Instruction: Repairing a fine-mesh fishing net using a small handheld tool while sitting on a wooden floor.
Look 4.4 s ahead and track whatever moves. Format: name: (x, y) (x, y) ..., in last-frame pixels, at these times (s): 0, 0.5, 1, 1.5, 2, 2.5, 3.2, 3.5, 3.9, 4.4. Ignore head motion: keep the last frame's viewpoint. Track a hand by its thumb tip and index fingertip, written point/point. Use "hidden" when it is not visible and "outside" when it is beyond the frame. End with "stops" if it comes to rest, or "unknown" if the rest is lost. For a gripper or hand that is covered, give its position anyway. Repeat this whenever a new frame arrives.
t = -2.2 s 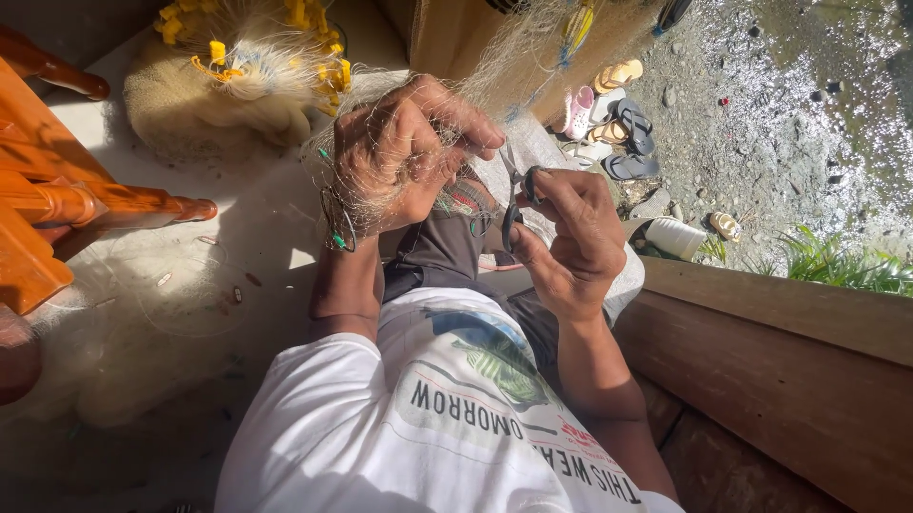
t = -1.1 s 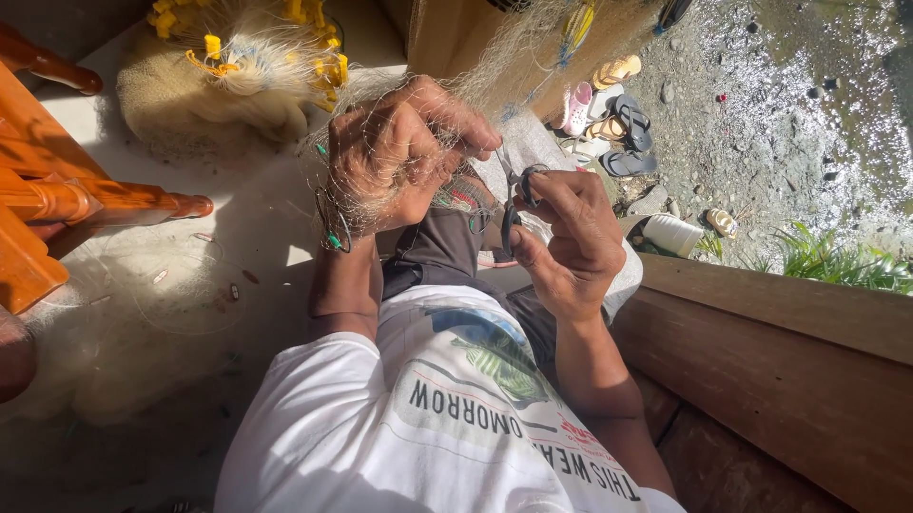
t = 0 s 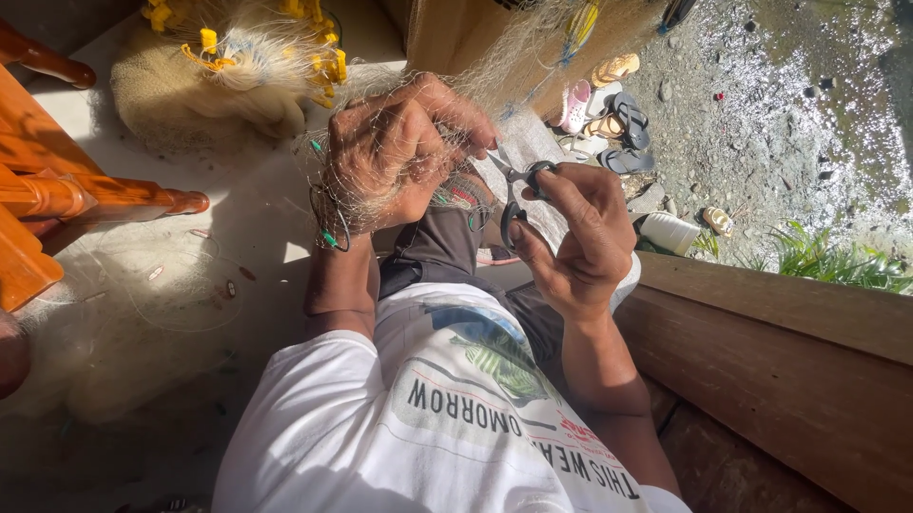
fine-mesh fishing net: (402, 147) (403, 147) (404, 147) (403, 143) (401, 121) (409, 104) (410, 97) (408, 100) (416, 101) (427, 102)
small black-handled scissors: (516, 182) (518, 177) (517, 175) (520, 177) (635, 229) (588, 253) (614, 250) stops
black netting needle: hidden hidden hidden hidden hidden (431, 152) (436, 151) (459, 178) (605, 243) (559, 158)
left hand: (466, 143)/(442, 159) (460, 121)/(441, 166) (481, 147)/(435, 162) (470, 134)/(430, 165) (455, 129)/(394, 141) (455, 120)/(400, 114) (458, 113)/(410, 113) (450, 144)/(402, 115) (414, 92)/(400, 96) (481, 126)/(444, 99)
right hand: (509, 226)/(541, 178) (520, 218)/(542, 175) (512, 216)/(537, 177) (516, 206)/(540, 176) (630, 238)/(660, 212) (585, 265)/(595, 254) (418, 199)/(439, 165) (443, 214)/(457, 175) (574, 253)/(583, 242) (503, 153)/(508, 117)

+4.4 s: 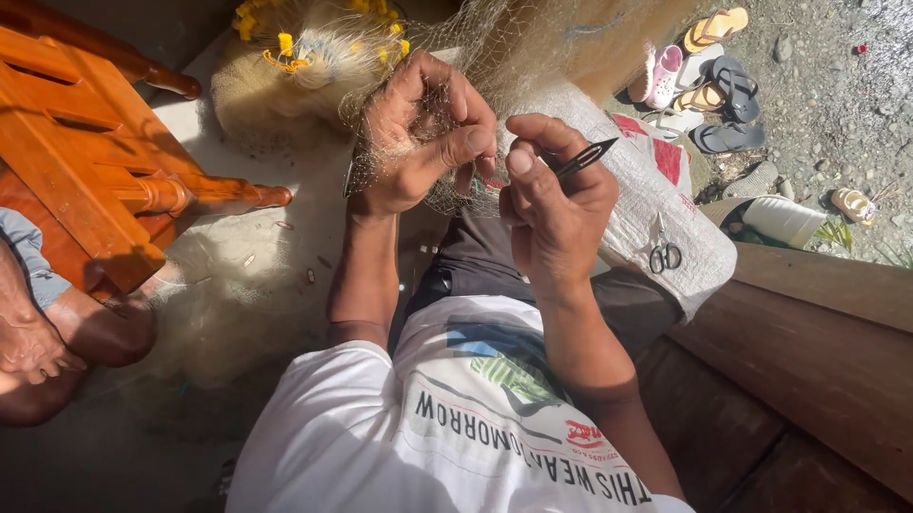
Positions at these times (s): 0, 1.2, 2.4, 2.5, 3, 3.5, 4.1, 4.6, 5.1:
fine-mesh fishing net: (435, 117) (408, 109) (410, 119) (409, 120) (406, 118) (387, 129) (416, 117) stops
black netting needle: (579, 161) (568, 121) (569, 115) (569, 114) (560, 121) (623, 210) (546, 125) (568, 112) (564, 96)
left hand: (489, 136)/(453, 112) (480, 118)/(418, 111) (477, 129)/(417, 129) (471, 126)/(418, 124) (476, 107)/(414, 104) (466, 125)/(404, 120) (484, 118)/(420, 112) (493, 123)/(425, 114) (495, 137)/(432, 126)
right hand: (518, 160)/(525, 122) (521, 116)/(511, 94) (523, 110)/(510, 95) (517, 109)/(508, 95) (510, 112)/(505, 98) (644, 205)/(621, 177) (559, 169)/(543, 102) (559, 138)/(540, 87) (553, 117)/(546, 69)

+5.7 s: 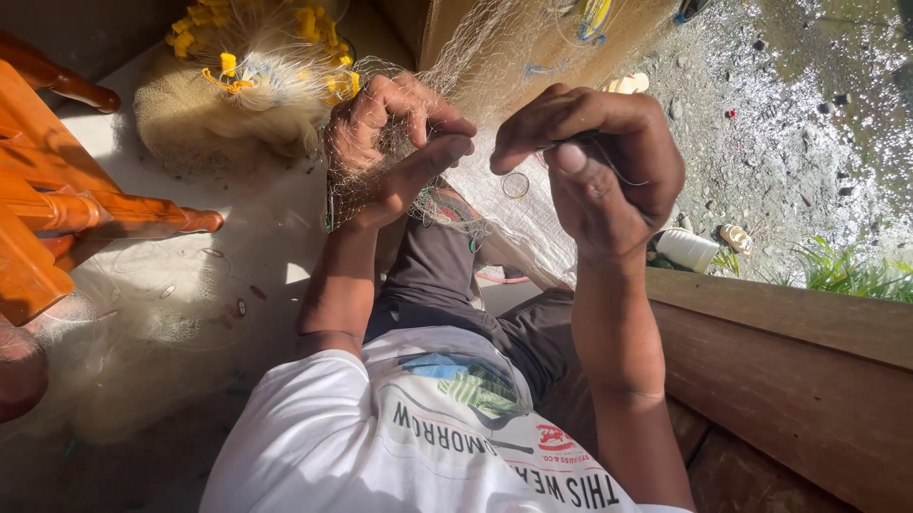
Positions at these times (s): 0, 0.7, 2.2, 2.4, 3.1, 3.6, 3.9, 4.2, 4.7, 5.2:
fine-mesh fishing net: (399, 135) (402, 142) (382, 141) (379, 141) (376, 137) (377, 129) (392, 124) (417, 101) (421, 81) (415, 80)
black netting needle: (571, 144) (530, 147) (667, 258) (674, 265) (677, 264) (538, 167) (586, 171) (646, 195) (618, 222) hidden
left hand: (469, 148)/(419, 138) (477, 155)/(426, 146) (446, 140)/(395, 130) (444, 138)/(393, 131) (439, 133)/(386, 126) (429, 131)/(385, 122) (429, 128)/(385, 114) (387, 87)/(334, 62) (366, 85)/(324, 61) (343, 79)/(298, 57)
right hand: (569, 158)/(565, 139) (543, 151)/(537, 126) (690, 259)/(676, 254) (701, 266)/(687, 262) (684, 265)/(673, 258) (540, 180)/(594, 174) (598, 185)/(640, 147) (662, 211)/(663, 149) (594, 232)/(639, 184) (622, 248)/(630, 209)

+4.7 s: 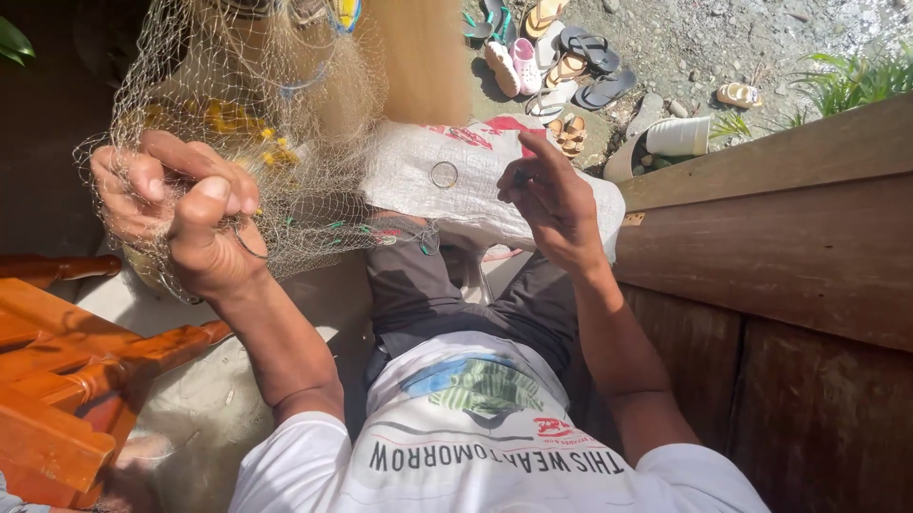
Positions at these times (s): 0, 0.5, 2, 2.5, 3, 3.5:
fine-mesh fishing net: (257, 157) (259, 155) (274, 155) (277, 169) (277, 198) (273, 199)
black netting needle: (525, 181) hidden (525, 219) (456, 217) (403, 218) (433, 217)
left hand: (208, 186)/(157, 187) (192, 188)/(140, 192) (226, 178)/(167, 190) (248, 162)/(202, 175) (336, 180)/(302, 204) (312, 172)/(275, 186)
right hand: (512, 198)/(521, 139) (544, 202)/(530, 163) (536, 230)/(503, 196) (460, 236)/(461, 213) (414, 225)/(415, 219) (439, 201)/(415, 192)

